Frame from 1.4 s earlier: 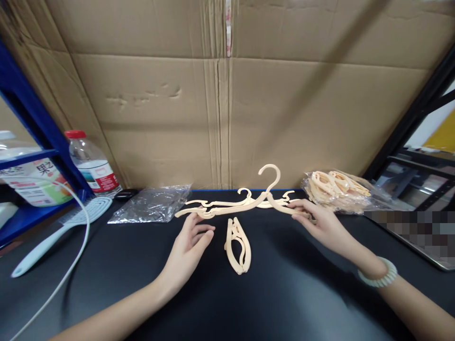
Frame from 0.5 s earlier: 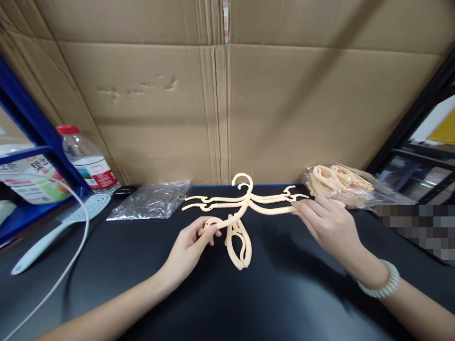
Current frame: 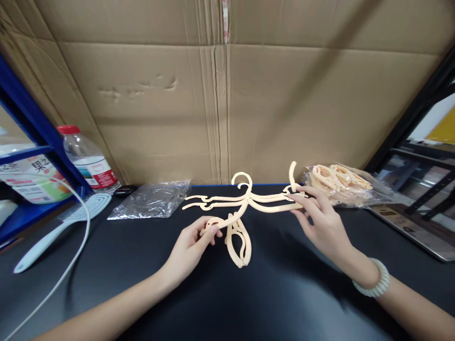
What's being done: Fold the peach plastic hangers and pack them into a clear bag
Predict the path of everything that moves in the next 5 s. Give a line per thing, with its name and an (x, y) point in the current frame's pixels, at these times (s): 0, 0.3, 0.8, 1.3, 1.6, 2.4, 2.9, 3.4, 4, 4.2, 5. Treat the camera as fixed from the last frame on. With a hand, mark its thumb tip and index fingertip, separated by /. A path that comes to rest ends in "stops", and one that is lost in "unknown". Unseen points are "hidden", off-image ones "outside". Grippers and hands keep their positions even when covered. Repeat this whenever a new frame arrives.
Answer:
peach folding plastic hanger: (238, 243) (238, 243) (238, 243) (238, 243) (238, 243) (238, 243) (236, 237) (233, 231) stops
peach folding plastic hanger: (248, 201) (248, 201) (252, 223) (245, 250) (248, 248) (250, 249) (260, 238) (257, 233) stops
left hand: (219, 224)/(222, 229) (219, 225)/(223, 229) (222, 228)/(220, 228) (235, 241)/(230, 245) (239, 251)/(238, 243) (238, 252)/(238, 245) (234, 268)/(247, 264) (232, 266)/(245, 255) (234, 265)/(247, 251) (231, 257)/(242, 247) (225, 247)/(233, 242)
right hand: (297, 208)/(289, 198) (289, 211)/(290, 188) (295, 206)/(290, 198) (267, 272)/(251, 261) (265, 277)/(245, 251) (270, 283)/(248, 265) (268, 260)/(255, 232) (265, 260)/(252, 245) (270, 245)/(255, 239) (278, 227)/(264, 220) (287, 209)/(279, 200)

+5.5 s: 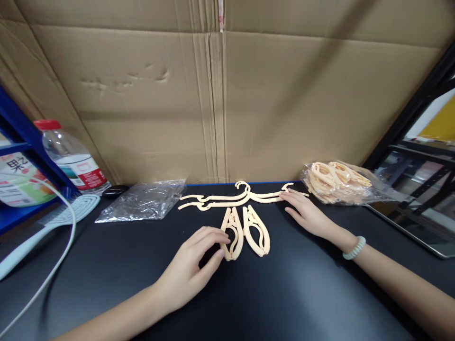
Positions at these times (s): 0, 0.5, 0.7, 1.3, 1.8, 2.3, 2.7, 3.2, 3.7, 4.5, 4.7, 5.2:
peach folding plastic hanger: (247, 199) (247, 199) (248, 199) (252, 194) (265, 181) (260, 187) (251, 201) (247, 204) (244, 204) (249, 238) (248, 267) (248, 274)
left hand: (222, 250)/(231, 247) (221, 250)/(231, 247) (222, 250)/(231, 248) (218, 243)/(226, 243) (209, 226)/(207, 210) (206, 226)/(190, 197) (213, 230)/(201, 197) (214, 227)/(212, 212) (216, 229)/(213, 214) (214, 230)/(208, 220) (225, 242)/(220, 235) (234, 255)/(233, 242)
right hand: (287, 208)/(277, 196) (287, 208)/(276, 197) (286, 207)/(277, 198) (286, 203)/(284, 202) (294, 197)/(289, 192) (291, 206)/(284, 205) (288, 214)/(281, 215) (292, 213)/(282, 211) (294, 213)/(281, 207) (291, 215)/(282, 204) (282, 229)/(277, 211) (271, 277)/(252, 270)

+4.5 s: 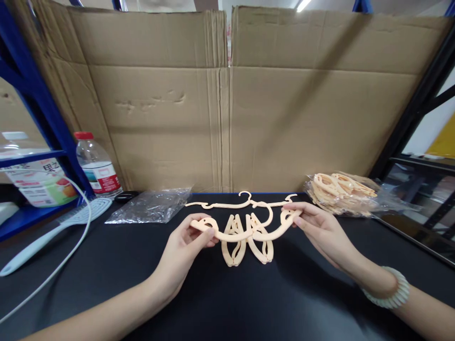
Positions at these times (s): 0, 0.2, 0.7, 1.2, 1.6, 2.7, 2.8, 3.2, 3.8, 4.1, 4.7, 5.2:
peach folding plastic hanger: (234, 242) (234, 242) (234, 242) (234, 242) (234, 242) (232, 236) (232, 235) (227, 232) (224, 229) stops
peach folding plastic hanger: (260, 241) (260, 241) (260, 241) (260, 241) (260, 241) (260, 241) (260, 241) (249, 234) stops
peach folding plastic hanger: (250, 234) (248, 260) (248, 264) (250, 270) (251, 269) (283, 240) (283, 240) (272, 235) stops
left hand: (217, 227)/(212, 219) (227, 238)/(223, 234) (236, 251)/(235, 241) (242, 259)/(241, 250) (240, 256)/(238, 249) (240, 303)/(258, 267) (245, 319)/(262, 270) (245, 323)/(259, 265) (237, 299)/(253, 255) (235, 297)/(252, 256) (232, 273)/(246, 246) (228, 264)/(244, 254)
right hand: (292, 216)/(284, 207) (283, 229)/(279, 213) (272, 273)/(253, 266) (274, 300)/(247, 266) (278, 290)/(252, 271) (285, 257)/(271, 231) (283, 273)/(267, 235) (270, 288)/(255, 239) (279, 260)/(264, 235) (281, 257)/(267, 245) (283, 221)/(277, 218) (284, 218)/(278, 201)

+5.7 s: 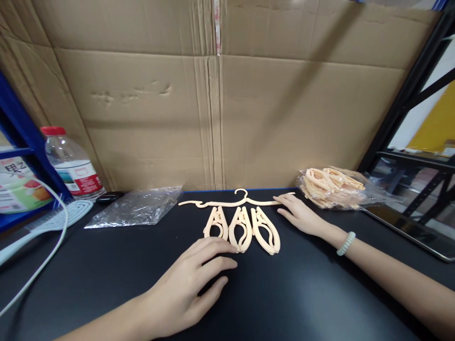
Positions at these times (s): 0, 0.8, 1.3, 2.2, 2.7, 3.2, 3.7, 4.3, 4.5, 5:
peach folding plastic hanger: (245, 200) (261, 179) (244, 199) (241, 203) (238, 211) (241, 261) (233, 263) (239, 254) (239, 247) (253, 242)
left hand: (220, 274)/(240, 269) (203, 230)/(204, 212) (203, 229)/(189, 201) (209, 234)/(214, 218) (203, 228)/(202, 214) (211, 233)/(208, 225) (223, 248)/(221, 241) (226, 271)/(238, 246) (222, 260)/(235, 238) (221, 274)/(239, 242)
right hand: (279, 209)/(272, 200) (289, 198)/(291, 202) (284, 212)/(286, 215) (291, 207)/(283, 204) (285, 211)/(279, 202) (275, 229)/(272, 213) (262, 274)/(248, 267) (267, 278)/(247, 252) (266, 270)/(248, 249) (271, 249)/(259, 243)

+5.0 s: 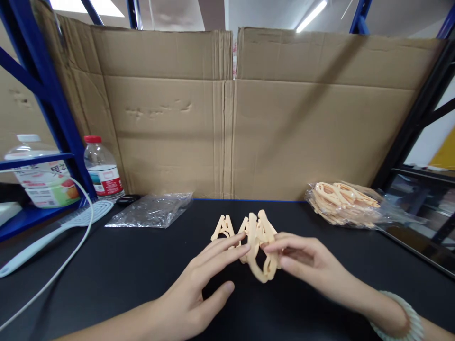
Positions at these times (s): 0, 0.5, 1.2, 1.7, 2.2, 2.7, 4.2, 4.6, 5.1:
peach folding plastic hanger: (223, 233) (223, 233) (225, 225) (223, 208) stops
peach folding plastic hanger: (245, 235) (245, 235) (246, 226) (242, 210) stops
peach folding plastic hanger: (269, 233) (269, 233) (267, 228) (261, 211) stops
peach folding plastic hanger: (262, 249) (296, 239) (287, 230) (278, 212) stops
clear plastic bag: (151, 210) (151, 210) (151, 210) (151, 210) (148, 211) (185, 203) (248, 268) (249, 271) (259, 272)
left hand: (229, 281)/(248, 250) (230, 281)/(249, 249) (246, 275)/(249, 239) (235, 234)/(239, 215) (183, 214)/(176, 207) (192, 218)/(196, 223) (215, 285)/(251, 274) (206, 301)/(253, 286) (226, 302)/(260, 295)
right hand: (279, 259)/(267, 253) (293, 233)/(303, 240) (260, 267)/(254, 231) (254, 233)/(253, 209) (264, 247)/(258, 235) (274, 234)/(267, 229) (266, 325)/(240, 262) (266, 328)/(241, 263) (292, 221)/(273, 209)

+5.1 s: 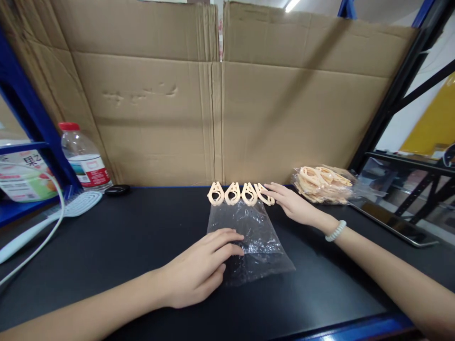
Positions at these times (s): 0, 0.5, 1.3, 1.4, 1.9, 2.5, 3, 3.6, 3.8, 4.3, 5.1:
peach folding plastic hanger: (264, 194) (279, 207) (279, 198) (276, 199) (257, 244) (250, 225) (247, 225) (242, 247) (244, 249) (241, 244) (244, 241)
clear plastic bag: (246, 242) (246, 242) (241, 238) (239, 238) (236, 238) (236, 238) (236, 237) (237, 285) (239, 287) (236, 285) (235, 285)
left hand: (218, 267)/(247, 258) (221, 266)/(248, 263) (219, 264)/(249, 248) (218, 265)/(249, 247) (216, 267)/(248, 243) (217, 268)/(251, 245) (217, 269)/(253, 247) (220, 242)/(232, 219) (222, 250)/(228, 220) (223, 254)/(225, 217) (223, 254)/(224, 218)
right hand: (277, 201)/(260, 191) (288, 208)/(269, 201) (293, 192)/(290, 193) (292, 192)/(290, 191) (279, 260)/(269, 264) (260, 248)/(262, 255) (254, 246)/(239, 228) (272, 266)/(265, 266) (275, 266)/(275, 270) (265, 262)/(264, 247) (264, 258)/(266, 259)

